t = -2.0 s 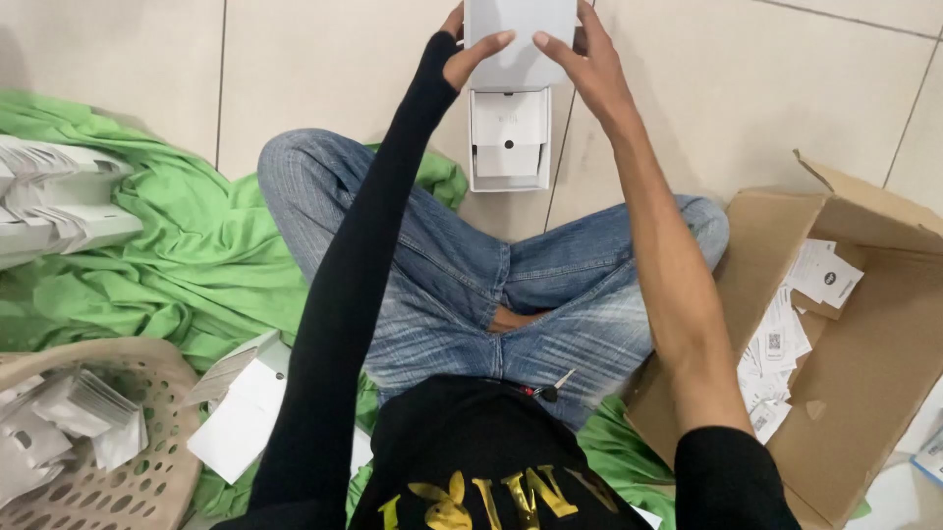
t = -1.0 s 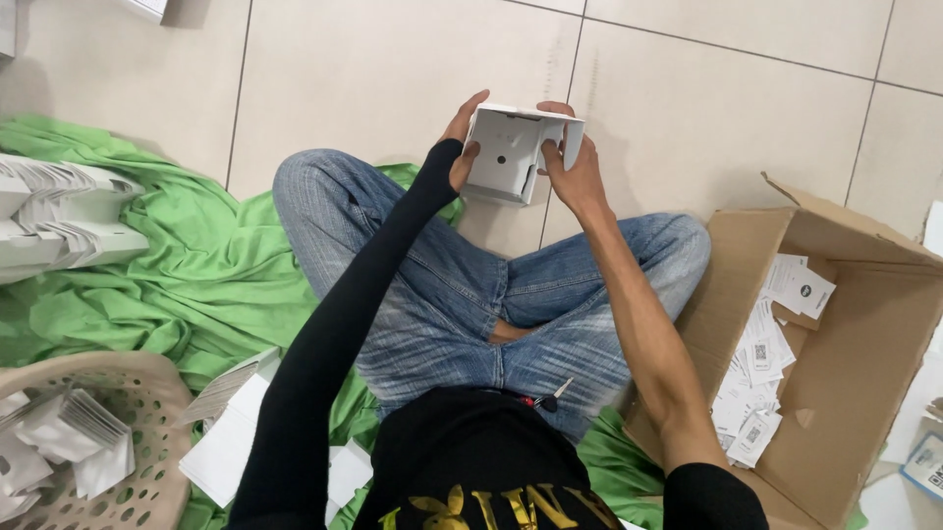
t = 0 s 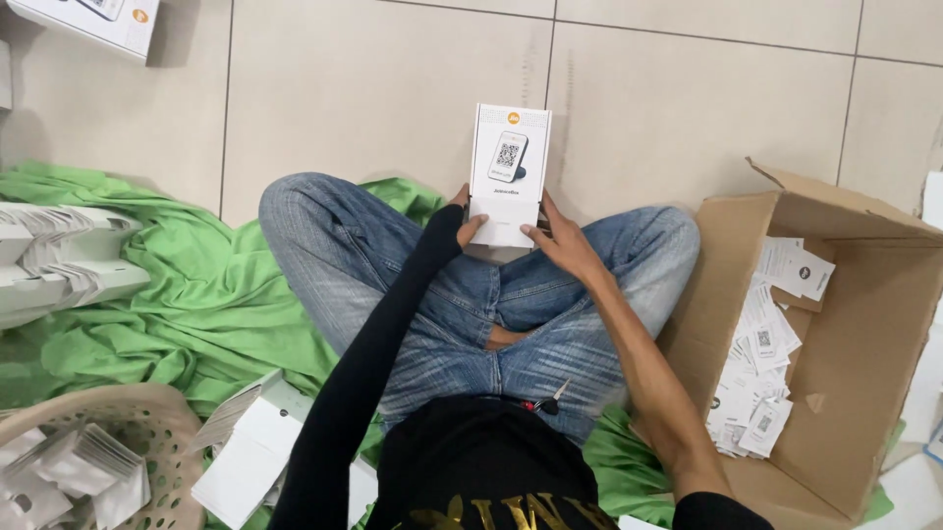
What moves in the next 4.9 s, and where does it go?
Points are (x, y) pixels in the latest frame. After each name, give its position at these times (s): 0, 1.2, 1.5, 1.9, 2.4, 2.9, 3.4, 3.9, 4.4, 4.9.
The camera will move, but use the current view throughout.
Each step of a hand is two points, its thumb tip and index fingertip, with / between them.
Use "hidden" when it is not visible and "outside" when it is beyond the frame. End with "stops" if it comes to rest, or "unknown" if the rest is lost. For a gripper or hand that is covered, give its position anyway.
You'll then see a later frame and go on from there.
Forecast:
white product box: (508, 169) (514, 75) outside outside outside outside outside hidden hidden hidden
white product box: (96, 22) (96, 22) (96, 22) (96, 22) (206, 17) (475, 145) (498, 183) (522, 200) (534, 183) (576, 203)
left hand: (486, 217)/(475, 178) (492, 188)/(483, 130) (452, 196)/(451, 163) (172, 30)/outside (197, 25)/outside (481, 180)/(461, 125) (470, 206)/(459, 204) (503, 236)/(510, 234) (514, 220)/(536, 164) (568, 207)/(576, 167)
right hand: (524, 228)/(542, 184) (518, 181)/(521, 131) (453, 181)/(441, 136) (277, 101)/(251, 54) (238, 54)/(262, 25) (491, 147)/(510, 132) (503, 232)/(504, 202) (565, 206)/(571, 186) (557, 239)/(570, 209) (767, 329)/(831, 301)

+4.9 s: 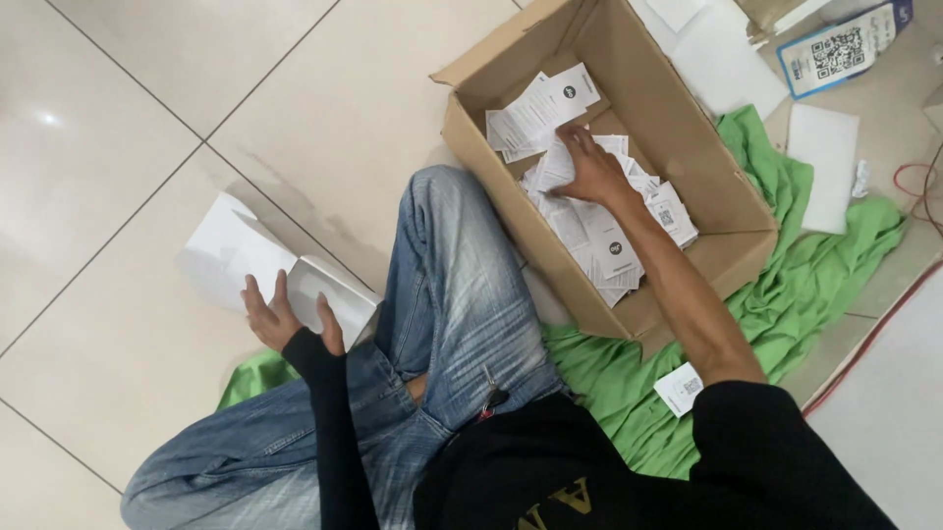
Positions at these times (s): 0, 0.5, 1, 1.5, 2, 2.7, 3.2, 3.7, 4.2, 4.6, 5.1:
white printed QR cards: (557, 165) (577, 204) (492, 223) (471, 237) (473, 244) (506, 217) (495, 173) (421, 266) (336, 341) (287, 414) outside
left hand: (317, 295)/(281, 273) (515, 238)/(503, 188) (476, 217)/(468, 207) (450, 231)/(447, 219) (456, 235)/(454, 227) (492, 219)/(488, 207) (484, 176)/(482, 172) (397, 281)/(396, 264) (350, 341)/(312, 334) outside outside
right hand: (555, 193)/(562, 133) (583, 216)/(581, 214) (580, 198)/(588, 148) (579, 122)/(552, 85) (563, 162)/(556, 110) (563, 144)/(569, 118) (550, 141)/(548, 140) (449, 244)/(439, 218) (349, 342)/(331, 302) (188, 498)/(145, 492) outside

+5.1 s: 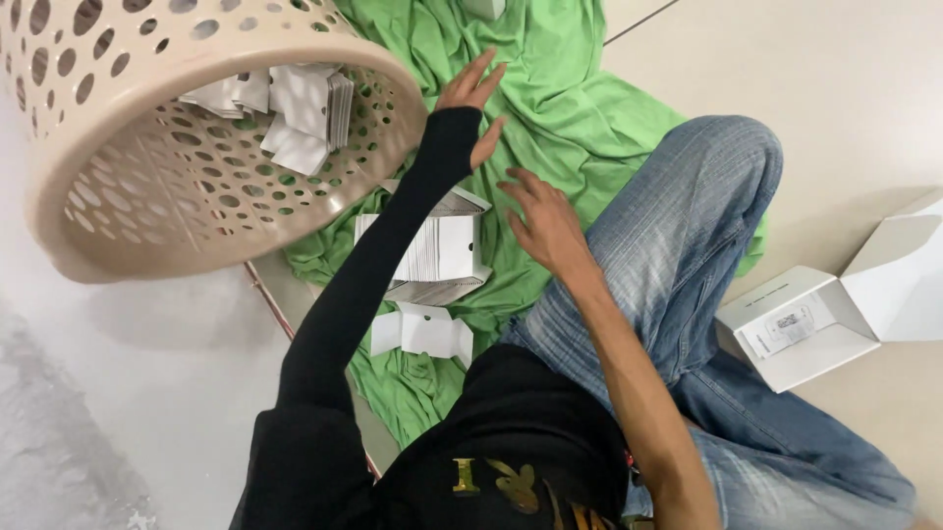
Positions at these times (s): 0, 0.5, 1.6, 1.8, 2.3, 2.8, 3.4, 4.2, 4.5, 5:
white product box: (818, 317) (818, 317) (818, 317) (818, 317) (818, 317) (818, 317) (818, 317) (818, 317) (805, 323) (881, 363)
folded white cardboard insert: hidden (471, 11) (804, 348) (800, 339) (820, 328) (820, 328) (820, 328) hidden hidden hidden
white cardboard insert with round hole: (458, 246) (458, 246) (458, 246) (458, 246) (458, 246) (482, 264) (708, 293) (838, 332) (806, 339) hidden
left hand: (500, 122)/(503, 63) (491, 81)/(497, 42) (834, 333)/(842, 322) (836, 334)/(853, 328) (510, 221)/(514, 193) (490, 236)/(515, 214) (654, 283)/(742, 231) (811, 329)/(887, 261) (850, 285)/(849, 214) (875, 355)/(907, 294)
right hand: (510, 214)/(501, 183) (503, 222)/(496, 198) (883, 387)/(914, 377) (868, 357)/(869, 351) (500, 287)/(507, 248) (494, 306)/(508, 266) (723, 359)/(815, 304) (851, 381)/(935, 350) (902, 335)/outside (897, 378)/outside

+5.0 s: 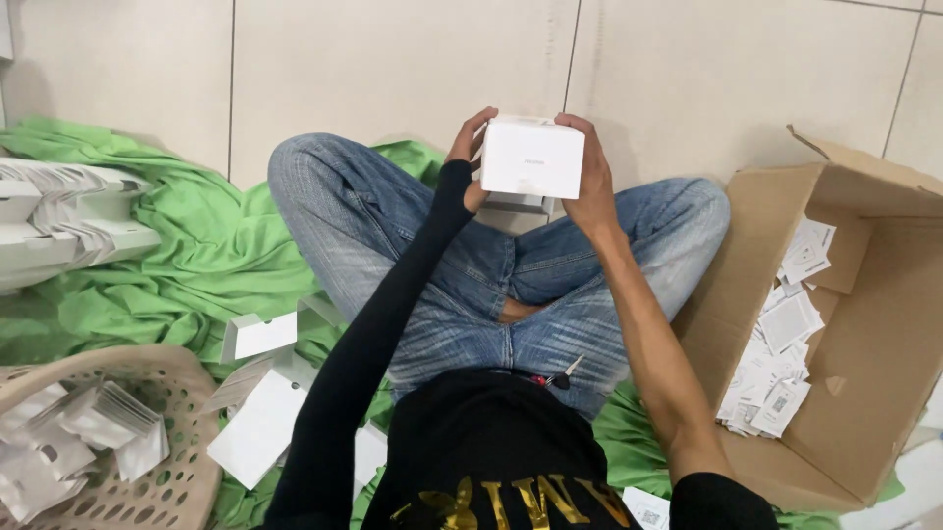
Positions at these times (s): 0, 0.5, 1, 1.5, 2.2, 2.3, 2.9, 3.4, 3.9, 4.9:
white product box: (528, 165) (521, 167) (525, 175) (521, 184) (530, 181) (529, 182) (542, 138) outside stops
left hand: (515, 168)/(488, 110) (491, 181)/(482, 114) (508, 178)/(492, 111) (496, 195)/(494, 116) (507, 179)/(493, 115) (506, 186)/(494, 117) (480, 153)/(528, 100) (519, 125)/(504, 44) (225, 13)/outside outside
right hand: (550, 158)/(559, 121) (539, 164)/(554, 124) (543, 181)/(558, 129) (547, 213)/(560, 140) (540, 195)/(560, 134) (537, 203)/(559, 134) (606, 163)/(577, 117) (524, 127)/(533, 65) (320, 86)/(300, 26) outside

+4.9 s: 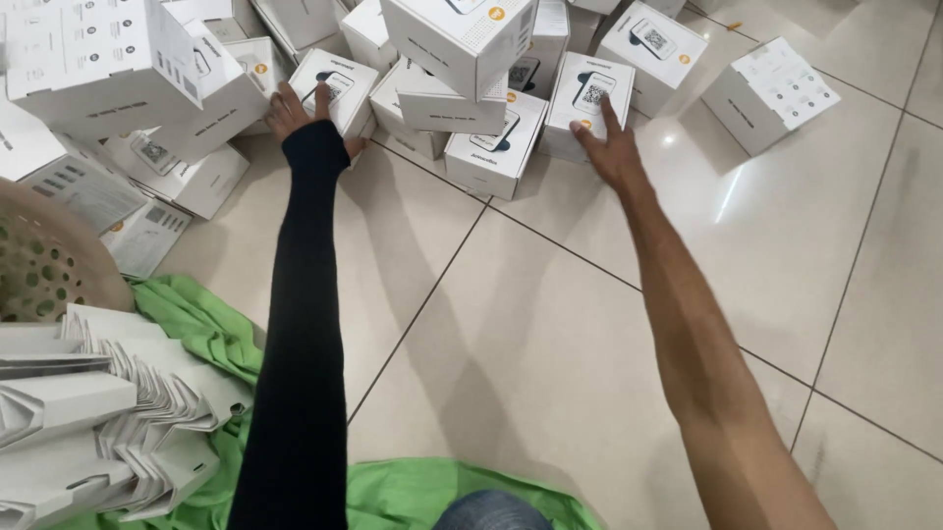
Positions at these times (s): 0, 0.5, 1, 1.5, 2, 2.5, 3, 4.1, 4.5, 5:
white product box: (586, 106) (560, 129) (542, 215) (554, 178) (556, 186) (549, 303) (539, 331) (666, 490) (674, 529) (680, 509)
white product box: (330, 96) (325, 107) (313, 169) (312, 127) (322, 143) (311, 259) (311, 284) stops
white product box: (495, 147) (495, 147) (469, 198) (471, 179) (471, 197) (463, 308) (476, 341) stops
white product box: (451, 106) (451, 106) (421, 161) (424, 138) (418, 165) (388, 284) (403, 300) stops
white product box: (460, 37) (460, 37) (436, 79) (439, 53) (429, 80) (415, 224) (413, 237) stops
left hand: (361, 144)/(316, 84) (351, 166)/(333, 100) (368, 251)/(365, 184) (330, 142)/(314, 115) (328, 131)/(309, 97) (318, 259)/(299, 217) (414, 389)/(399, 357) (632, 523)/(602, 470) outside/(606, 479) (664, 496)/(644, 430)
right hand: (575, 131)/(605, 96) (557, 194)/(569, 128) (548, 290)/(549, 228) (543, 215)/(565, 185) (555, 226)/(562, 199) (557, 357)/(560, 318) (526, 361)/(552, 296) outside outside outside

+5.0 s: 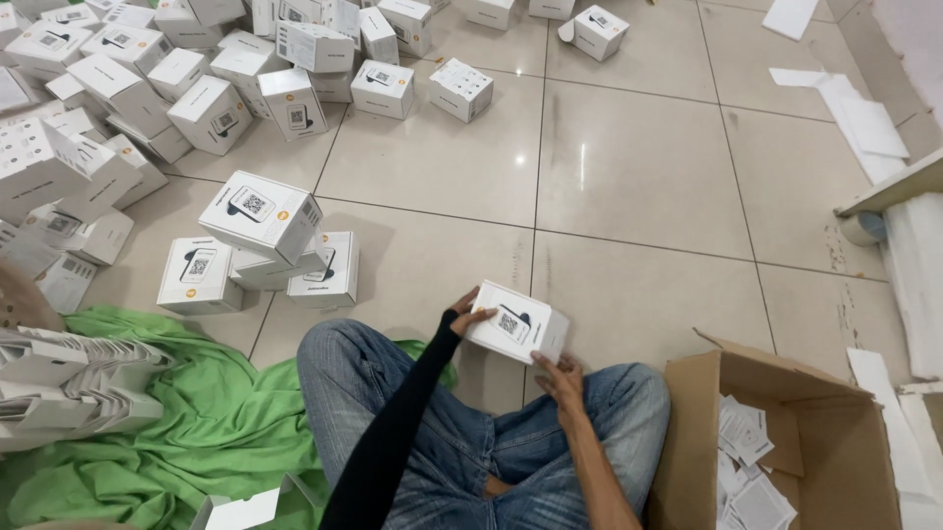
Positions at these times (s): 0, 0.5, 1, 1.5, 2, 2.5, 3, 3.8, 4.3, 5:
white printed QR cards: hidden hidden hidden (751, 410) (761, 413) (661, 394) (636, 387) (640, 405) (655, 440) (631, 431)
left hand: (491, 312)/(476, 288) (461, 314)/(455, 296) (476, 356)/(457, 322) (588, 368)/(586, 327) (665, 410)/(679, 381) (647, 396)/(647, 378) (622, 390)/(622, 377) (628, 402)/(632, 388) (660, 435)/(654, 430) (634, 425)/(627, 420)
right hand: (537, 356)/(552, 351) (510, 324)/(510, 292) (563, 372)/(574, 332) (746, 442)/(768, 415) (772, 440)/(765, 432) (745, 442)/(762, 414) (728, 414)/(762, 395) (761, 418)/(783, 406) (784, 457)/(789, 451) (757, 451)/(770, 445)

